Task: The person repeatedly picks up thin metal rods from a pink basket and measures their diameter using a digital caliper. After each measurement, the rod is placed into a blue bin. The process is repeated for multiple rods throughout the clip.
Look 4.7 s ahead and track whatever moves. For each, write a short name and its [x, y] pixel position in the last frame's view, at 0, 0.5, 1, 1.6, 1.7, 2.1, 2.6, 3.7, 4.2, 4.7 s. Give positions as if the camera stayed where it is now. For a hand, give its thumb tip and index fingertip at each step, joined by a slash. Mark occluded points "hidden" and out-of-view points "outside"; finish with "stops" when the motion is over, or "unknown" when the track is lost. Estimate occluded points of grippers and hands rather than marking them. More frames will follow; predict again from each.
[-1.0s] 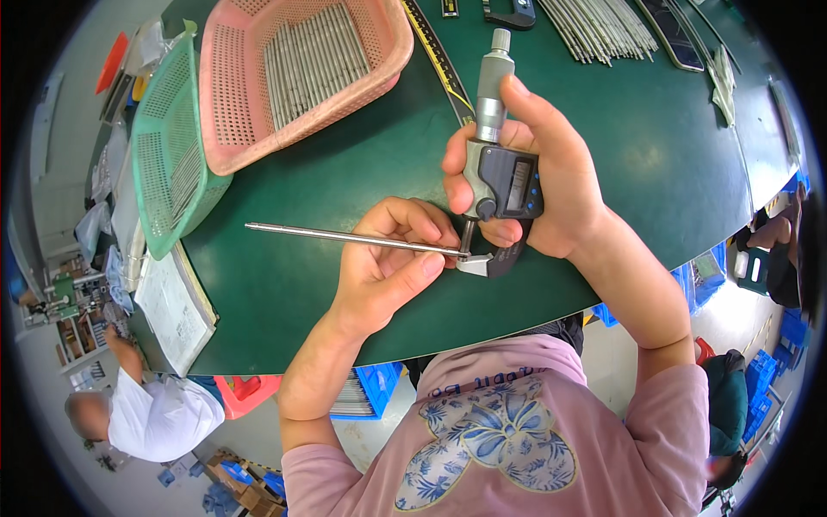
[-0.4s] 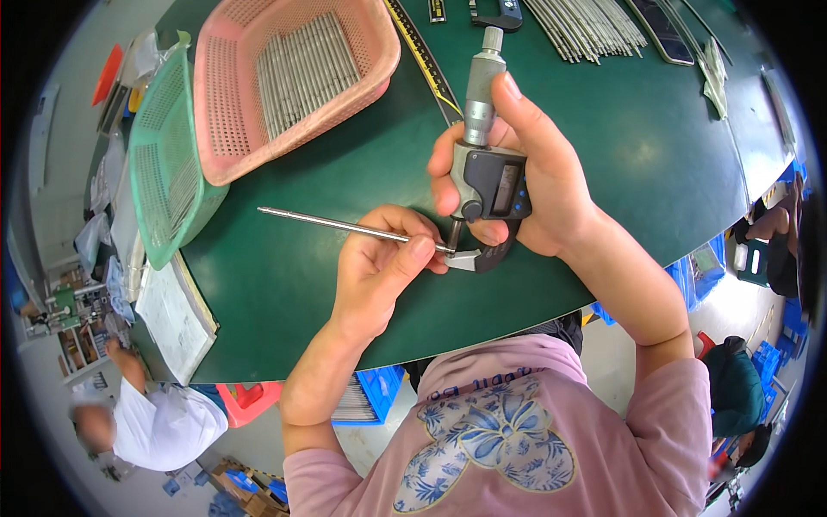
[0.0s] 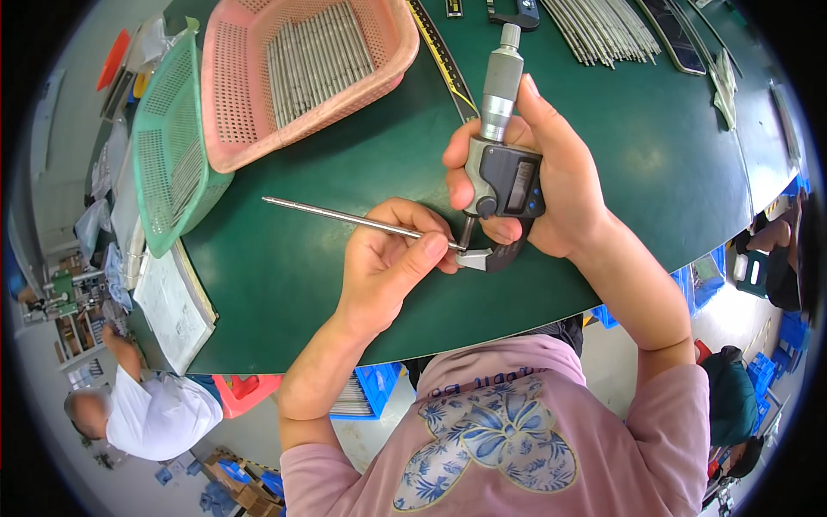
digital micrometer: [499, 171] [501, 171] [493, 171] [457, 201] [454, 203] [510, 144] [656, 46] [537, 161] [546, 149] [505, 138]
thin metal rod: [362, 221] [363, 220] [358, 222] [318, 235] [312, 233] [413, 141] hidden hidden hidden hidden
thin metal rod: hidden hidden hidden hidden hidden hidden hidden hidden [235, 70] [318, 202]
left hand: [439, 237]/[435, 230] [440, 240]/[434, 229] [437, 247]/[427, 230] [396, 238]/[391, 232] [401, 240]/[395, 236] [388, 214]/[404, 185] [426, 205]/[432, 192] [279, 106]/[272, 113] [229, 71]/[236, 83] [323, 189]/[336, 189]
right hand: [528, 79]/[456, 160] [534, 74]/[459, 163] [524, 75]/[451, 160] [431, 256]/[431, 234] [431, 252]/[431, 231] [487, 189]/[478, 154] [635, 45]/[628, 32] [546, 126]/[498, 152] [564, 112]/[506, 134] [558, 56]/[465, 124]

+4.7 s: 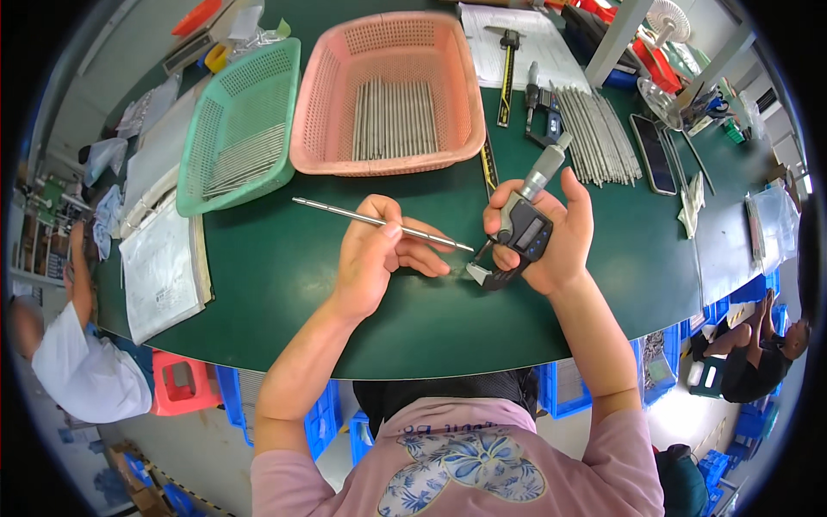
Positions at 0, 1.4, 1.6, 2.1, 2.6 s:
digital micrometer: [522, 218] [525, 241] [526, 240] [519, 238] [515, 253]
thin metal rod: [381, 224] [410, 249] [410, 251] [409, 246] [402, 243]
left hand: [393, 215]/[396, 220] [424, 247]/[419, 247] [425, 252]/[419, 250] [455, 276]/[448, 261] [439, 272]/[433, 264]
right hand: [568, 172]/[500, 203] [561, 183]/[497, 228] [561, 184]/[498, 230] [549, 192]/[493, 225] [533, 234]/[482, 233]

